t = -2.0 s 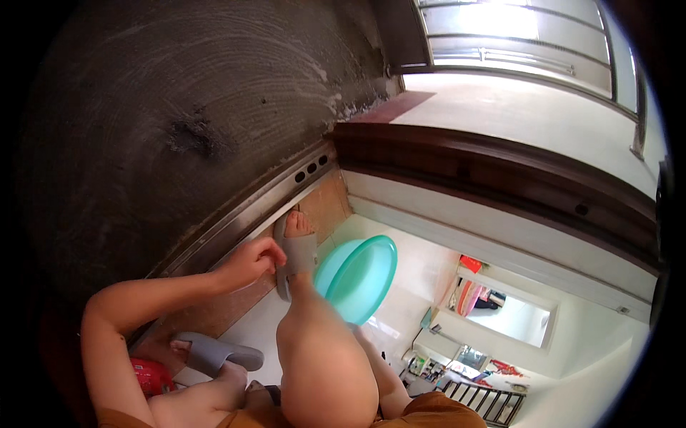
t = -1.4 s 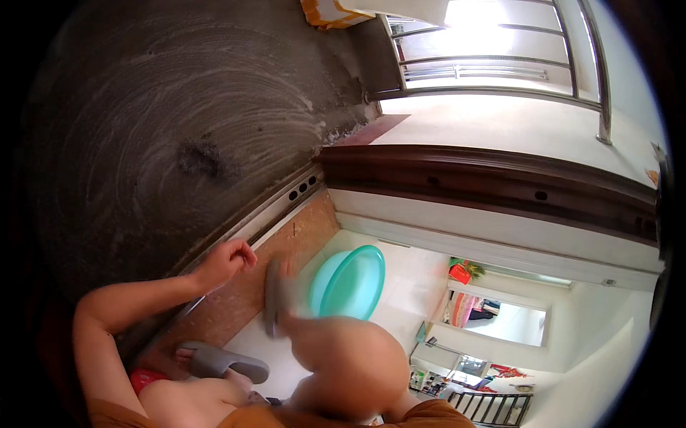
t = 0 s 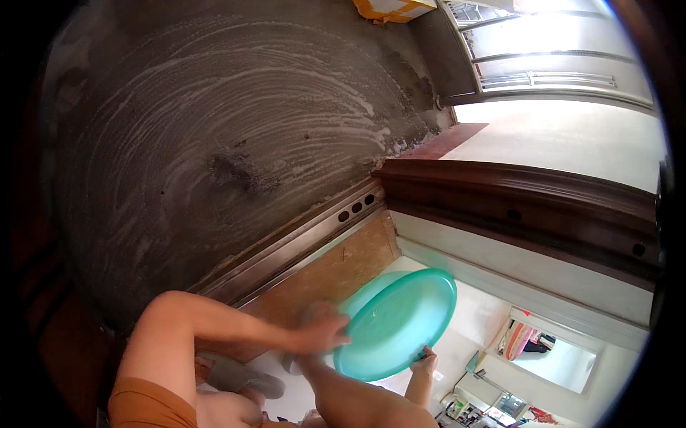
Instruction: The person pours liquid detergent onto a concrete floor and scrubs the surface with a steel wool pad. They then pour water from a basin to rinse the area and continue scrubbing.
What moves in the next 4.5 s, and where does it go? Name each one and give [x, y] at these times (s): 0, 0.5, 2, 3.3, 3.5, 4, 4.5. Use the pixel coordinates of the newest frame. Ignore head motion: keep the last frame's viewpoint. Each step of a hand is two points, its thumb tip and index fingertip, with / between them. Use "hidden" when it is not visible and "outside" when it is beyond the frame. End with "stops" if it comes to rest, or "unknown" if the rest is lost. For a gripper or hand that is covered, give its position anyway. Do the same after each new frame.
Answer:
teal plastic basin: [394, 324] [367, 304] [130, 366] [160, 405] [167, 412] [182, 391] [180, 344]
steel wool pad: [238, 171] [238, 171] [238, 171] [238, 171] [238, 171] [238, 171] [234, 207]
left hand: [345, 339]/[340, 329] [292, 363]/[298, 339] [92, 389]/[86, 379] outside outside/[119, 423] outside/[152, 406] [169, 407]/[151, 385]
right hand: [425, 345]/[425, 340] [429, 314]/[429, 300] [224, 278]/[219, 260] [254, 328]/[253, 317] [248, 330]/[253, 320] [228, 299]/[237, 290] [238, 224]/[228, 220]

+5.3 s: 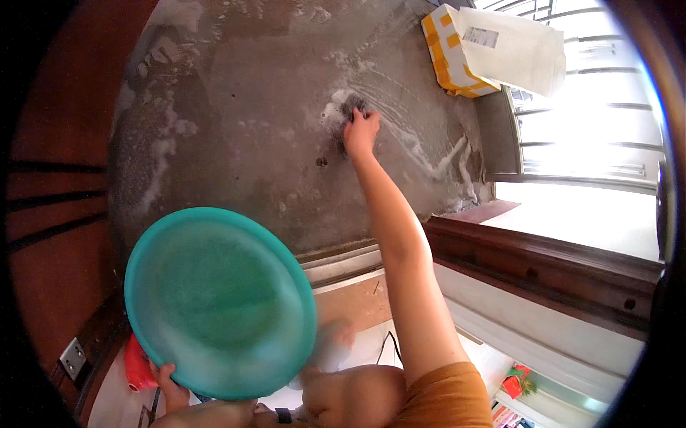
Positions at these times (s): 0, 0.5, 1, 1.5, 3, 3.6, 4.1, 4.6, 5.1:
teal plastic basin: [220, 303] [216, 302] [219, 302] [213, 296] [198, 328] [179, 350] [175, 339] [181, 346] [175, 345]
steel wool pad: [355, 108] [360, 148] [390, 166] [391, 109] [226, 215] [120, 147] [182, 242] [131, 242] [107, 201]
left hand: [170, 368]/[158, 342] [163, 365]/[153, 341] [167, 368]/[157, 344] [161, 356]/[153, 333] [179, 398]/[169, 381] [167, 408]/[160, 393] [161, 397]/[155, 383] [165, 400]/[161, 388] [162, 401]/[158, 389]
right hand: [358, 121]/[367, 117] [353, 160]/[362, 151] [384, 172]/[392, 161] [383, 114]/[393, 114] [230, 231]/[210, 221] [116, 172]/[106, 166] [176, 260]/[161, 253] [122, 246]/[119, 236] [99, 231]/[97, 218]

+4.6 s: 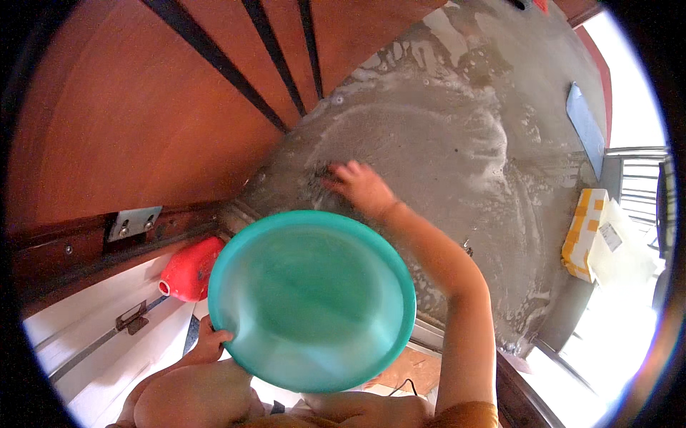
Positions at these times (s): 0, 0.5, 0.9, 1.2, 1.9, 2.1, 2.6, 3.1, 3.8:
teal plastic basin: [312, 301] [304, 294] [300, 292] [321, 288] [404, 289] [404, 269] [516, 269] [604, 265] [560, 175]
steel wool pad: [330, 173] [344, 121] [262, 169] [460, 94] [549, 199] [533, 199] [528, 288] [544, 310] [543, 289]
left hand: [231, 334]/[234, 317] [222, 330]/[225, 314] [224, 328]/[226, 311] [240, 327]/[239, 309] [339, 348]/[326, 317] [347, 345]/[333, 314] [466, 375]/[458, 366] [593, 353]/[585, 350] [564, 209]/[556, 205]
right hand: [345, 176]/[345, 164] [337, 140]/[340, 128] [281, 172]/[274, 165] [460, 100]/[464, 95] [543, 205]/[546, 196] [532, 212]/[533, 196] [522, 305]/[526, 290] [536, 324]/[542, 309] [537, 307]/[546, 288]

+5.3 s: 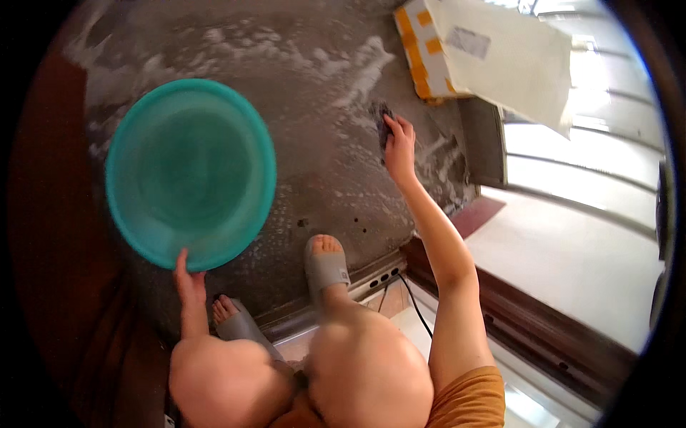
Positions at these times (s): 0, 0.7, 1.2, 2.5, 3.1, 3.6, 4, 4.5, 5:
steel wool pad: [384, 120] [386, 131] [389, 123] [439, 116] [465, 114] [469, 117] [462, 162] [386, 152] [386, 152]
left hand: [180, 251]/[182, 247] [279, 256]/[286, 244] [447, 287]/[462, 266] [477, 221]/[476, 222] [471, 200]/[471, 202] [478, 207]/[478, 210] [465, 223]/[465, 227] [445, 245]/[445, 251] [434, 264]/[434, 271]
right hand: [391, 136]/[385, 118] [405, 140]/[401, 124] [408, 135]/[403, 115] [454, 116]/[455, 102] [469, 107]/[471, 103] [472, 111]/[473, 106] [466, 149]/[470, 147] [421, 119]/[424, 112] [473, 71]/[480, 87]

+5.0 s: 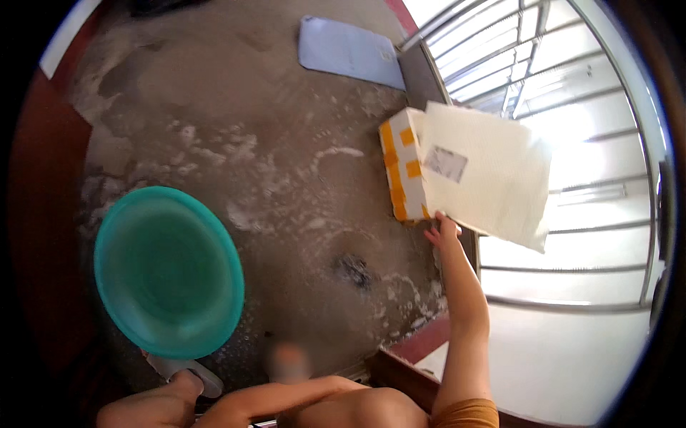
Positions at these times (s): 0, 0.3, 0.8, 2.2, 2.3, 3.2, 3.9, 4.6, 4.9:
steel wool pad: [355, 270] [355, 270] [355, 270] [355, 270] [355, 270] [355, 270] [345, 275] [400, 178] [425, 265]
yellow-taped foam box with white mailer bag: [423, 166] [430, 167] [415, 143] [379, 149] [374, 146] [262, 24] stops
left hand: [366, 404]/[365, 409] [358, 402]/[358, 407] [348, 406]/[349, 410] [336, 414]/[340, 416] [330, 412]/[334, 414] [315, 396]/[321, 398] [331, 383]/[333, 384] [232, 346]/[226, 346] [224, 347]/[218, 347]
right hand: [441, 210]/[448, 221] [432, 211]/[427, 212] [435, 201]/[431, 198] [386, 215]/[396, 198] [374, 209]/[386, 192] [286, 201]/[285, 180] [346, 277]/[338, 259] [395, 173]/[400, 167] [419, 246]/[423, 248]

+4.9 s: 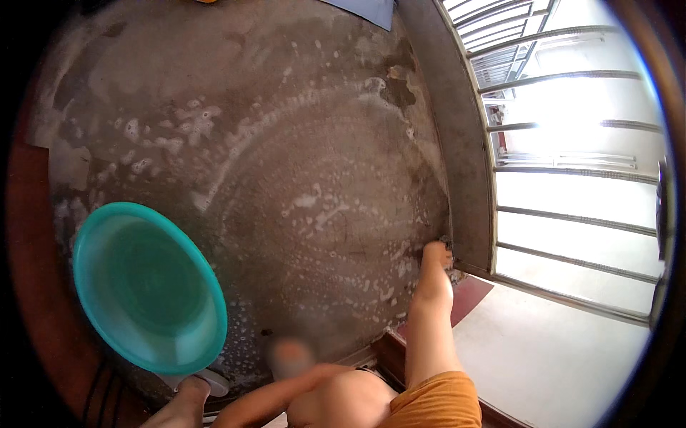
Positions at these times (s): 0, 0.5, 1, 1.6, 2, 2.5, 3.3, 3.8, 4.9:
steel wool pad: [441, 245] [440, 141] [464, 263] [457, 283] [444, 250] [459, 277] [386, 258] [307, 236] [404, 290]
left hand: [214, 381]/[210, 378] [217, 393]/[213, 392] [228, 380]/[224, 381] [243, 398]/[239, 398] [240, 401]/[236, 402] [240, 404]/[235, 402] [220, 407]/[220, 400] [375, 427]/[382, 427] [394, 426]/outside
right hand: [435, 241]/[441, 242] [437, 155]/[437, 140] [453, 265]/[461, 257] [448, 292]/[456, 289] [445, 262]/[452, 252] [451, 280]/[460, 274] [389, 289]/[390, 275] [313, 270]/[311, 252] [403, 307]/[406, 294]

